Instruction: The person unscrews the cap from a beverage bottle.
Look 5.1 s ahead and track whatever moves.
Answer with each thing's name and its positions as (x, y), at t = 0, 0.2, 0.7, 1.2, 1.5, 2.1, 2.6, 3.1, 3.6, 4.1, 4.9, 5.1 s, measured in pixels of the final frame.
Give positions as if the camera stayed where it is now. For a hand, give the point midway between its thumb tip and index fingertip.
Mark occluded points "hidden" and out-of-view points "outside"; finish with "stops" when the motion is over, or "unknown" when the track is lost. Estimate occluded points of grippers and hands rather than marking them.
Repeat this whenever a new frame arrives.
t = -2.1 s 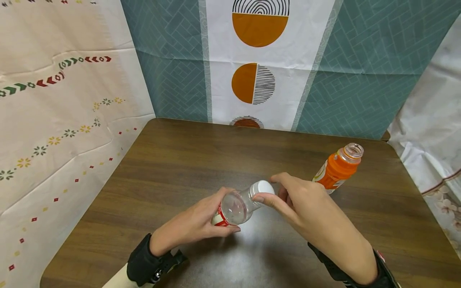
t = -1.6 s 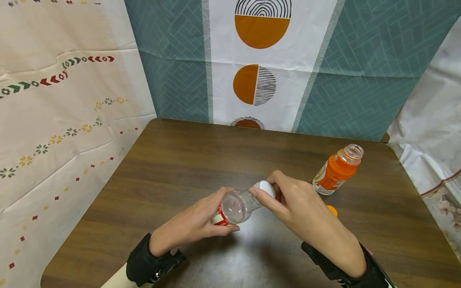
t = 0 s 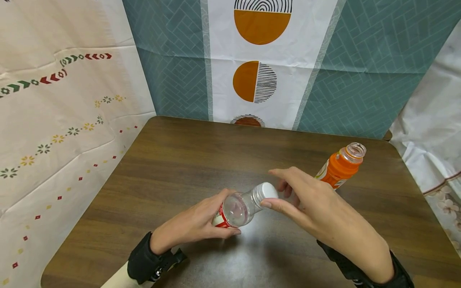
white bottle cap: (267, 193) (266, 191) (265, 191) (264, 191) (264, 193) (267, 197) (269, 194) (285, 191) (310, 187) (347, 193) (370, 205) (371, 206)
right hand: (265, 195) (265, 196) (261, 195) (259, 198) (257, 199) (260, 201) (262, 198) (274, 194) (302, 192) (339, 199) (362, 205) (362, 206)

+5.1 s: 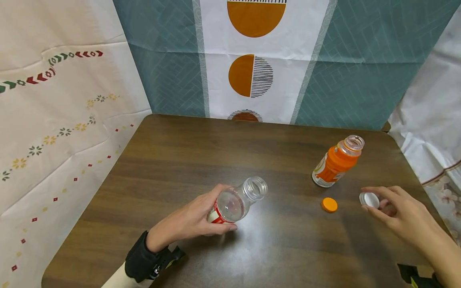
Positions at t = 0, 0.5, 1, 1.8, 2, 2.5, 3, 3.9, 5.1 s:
white bottle cap: (370, 200) (366, 207) (362, 210) stops
right hand: (361, 200) (360, 206) (358, 209) (358, 209) (358, 210) (359, 210) (361, 198) (303, 195) (243, 200)

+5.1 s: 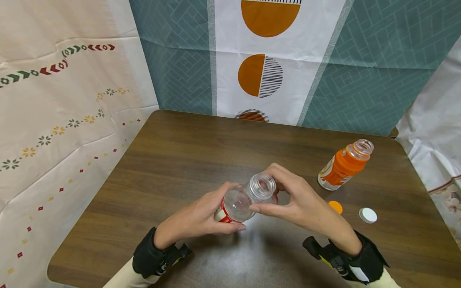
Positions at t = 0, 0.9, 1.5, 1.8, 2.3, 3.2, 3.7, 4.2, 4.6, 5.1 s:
clear plastic bottle with red and white label: (237, 204) (240, 203) (244, 204) (253, 207) (273, 211) (336, 217) (366, 220) (395, 219) (402, 194) (386, 175)
left hand: (242, 209) (247, 207) (247, 208) (248, 208) (247, 205) (247, 202) (246, 200) (245, 199) stops
right hand: (252, 199) (246, 193) (250, 195) (259, 196) (281, 199) (351, 210) (386, 212) (417, 206) (427, 183) (402, 163)

